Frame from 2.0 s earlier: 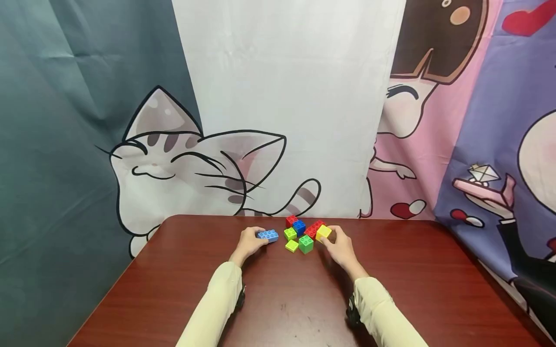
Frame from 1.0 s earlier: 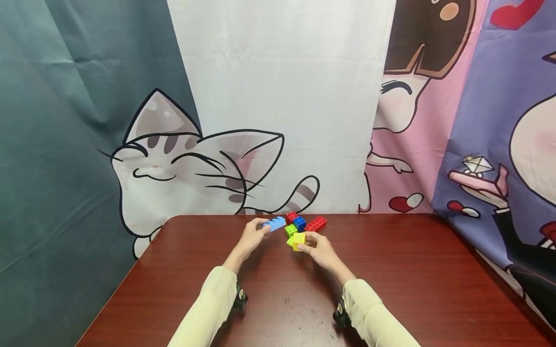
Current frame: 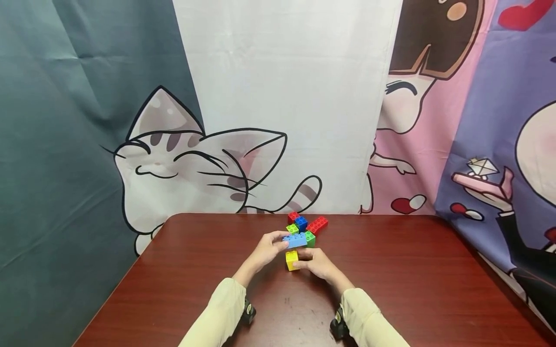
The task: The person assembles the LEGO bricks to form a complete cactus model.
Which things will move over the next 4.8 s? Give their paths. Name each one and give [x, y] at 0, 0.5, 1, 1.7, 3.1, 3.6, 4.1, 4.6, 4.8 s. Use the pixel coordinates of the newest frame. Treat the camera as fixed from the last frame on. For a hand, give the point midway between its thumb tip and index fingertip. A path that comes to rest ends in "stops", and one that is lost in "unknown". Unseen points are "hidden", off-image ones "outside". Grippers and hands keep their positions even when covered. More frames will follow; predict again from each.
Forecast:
light blue long brick: [295, 241] [296, 246] [299, 250] stops
left hand: [289, 240] [289, 245] [292, 248] [294, 251] stops

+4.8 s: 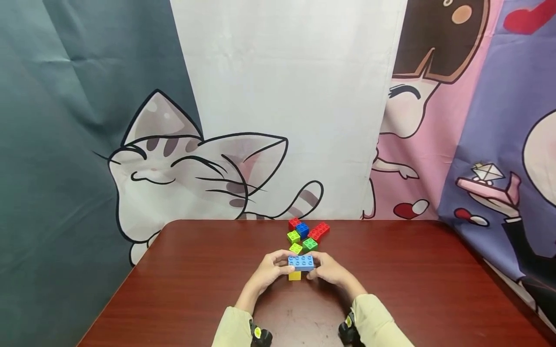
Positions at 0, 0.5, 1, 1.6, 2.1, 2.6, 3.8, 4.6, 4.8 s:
lime green square brick: [294, 237] [294, 237] [294, 237] [294, 237] [294, 237] [294, 235] [296, 228] [300, 221] [300, 220]
right hand: [303, 271] [308, 237] [296, 231] [296, 230] [295, 232] [294, 236] [299, 230] [301, 221] [300, 222]

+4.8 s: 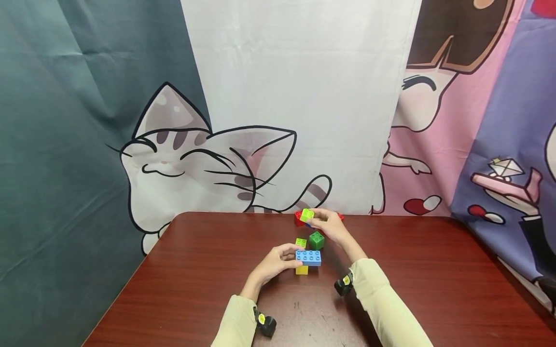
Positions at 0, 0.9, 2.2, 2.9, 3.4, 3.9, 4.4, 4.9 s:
lime green square brick: [308, 215] [306, 223] [306, 244] [303, 249] stops
right hand: [308, 216] [308, 223] [307, 244] [304, 249] [302, 250] stops

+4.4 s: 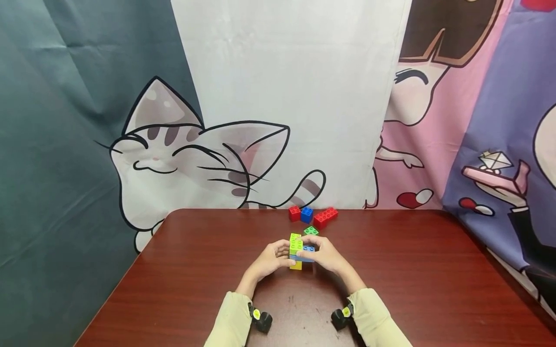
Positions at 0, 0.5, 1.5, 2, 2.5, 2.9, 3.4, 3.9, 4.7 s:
right hand: [298, 248] [298, 248] [298, 250] [297, 250] [298, 250] [299, 251] [298, 251] [297, 250] [322, 217]

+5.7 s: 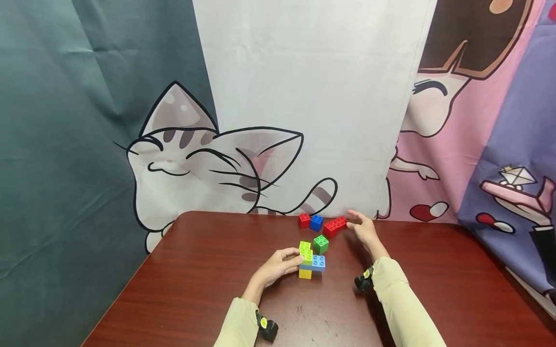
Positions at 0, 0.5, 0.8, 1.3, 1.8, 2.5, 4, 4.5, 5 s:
red long brick: [335, 226] [335, 226] [335, 225] [336, 225] [338, 226] [340, 224] [337, 210] [333, 211] [331, 212]
right hand: [348, 218] [347, 220] [345, 221] [342, 224] [341, 226] [342, 227] [337, 211] [334, 213] [332, 213]

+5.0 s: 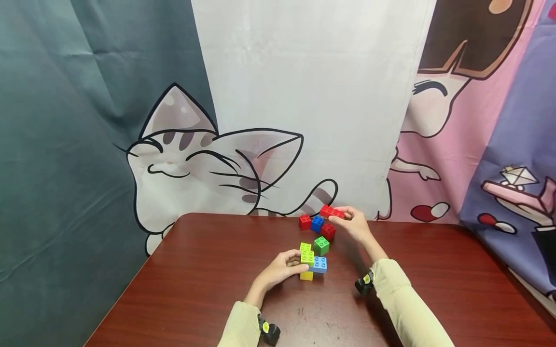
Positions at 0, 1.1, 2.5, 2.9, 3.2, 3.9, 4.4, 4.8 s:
red long brick: [332, 213] [320, 220] [305, 241] [303, 248] stops
right hand: [333, 214] [320, 221] [305, 244] [302, 250] stops

